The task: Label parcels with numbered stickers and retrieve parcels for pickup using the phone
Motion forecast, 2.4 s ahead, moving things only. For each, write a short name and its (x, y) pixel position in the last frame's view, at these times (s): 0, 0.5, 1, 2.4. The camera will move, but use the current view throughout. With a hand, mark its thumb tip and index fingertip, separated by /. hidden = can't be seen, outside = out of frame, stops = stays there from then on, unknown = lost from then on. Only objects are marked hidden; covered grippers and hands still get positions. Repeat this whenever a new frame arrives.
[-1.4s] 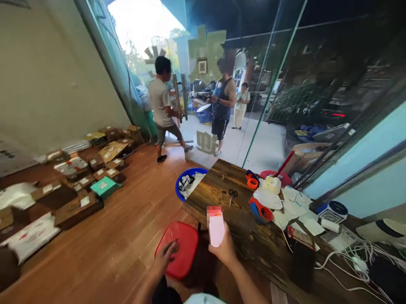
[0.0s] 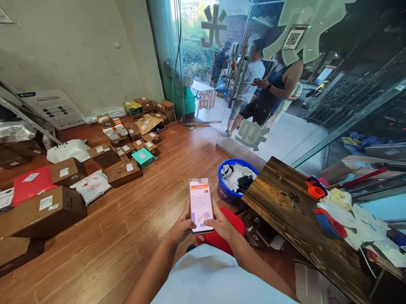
black smartphone: (201, 206) (197, 203) (200, 206) (156, 205)
left hand: (196, 229)/(194, 194) (193, 212)/(190, 192) (194, 231)/(192, 193) (148, 224)/(152, 195)
right hand: (204, 223)/(202, 198) (199, 220)/(197, 197) (206, 195)/(200, 198) (158, 220)/(152, 198)

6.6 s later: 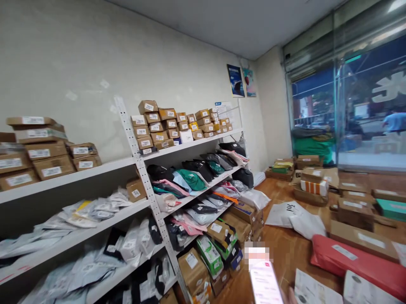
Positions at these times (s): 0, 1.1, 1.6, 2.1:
black smartphone: hidden (213, 162) (203, 154) (213, 142)

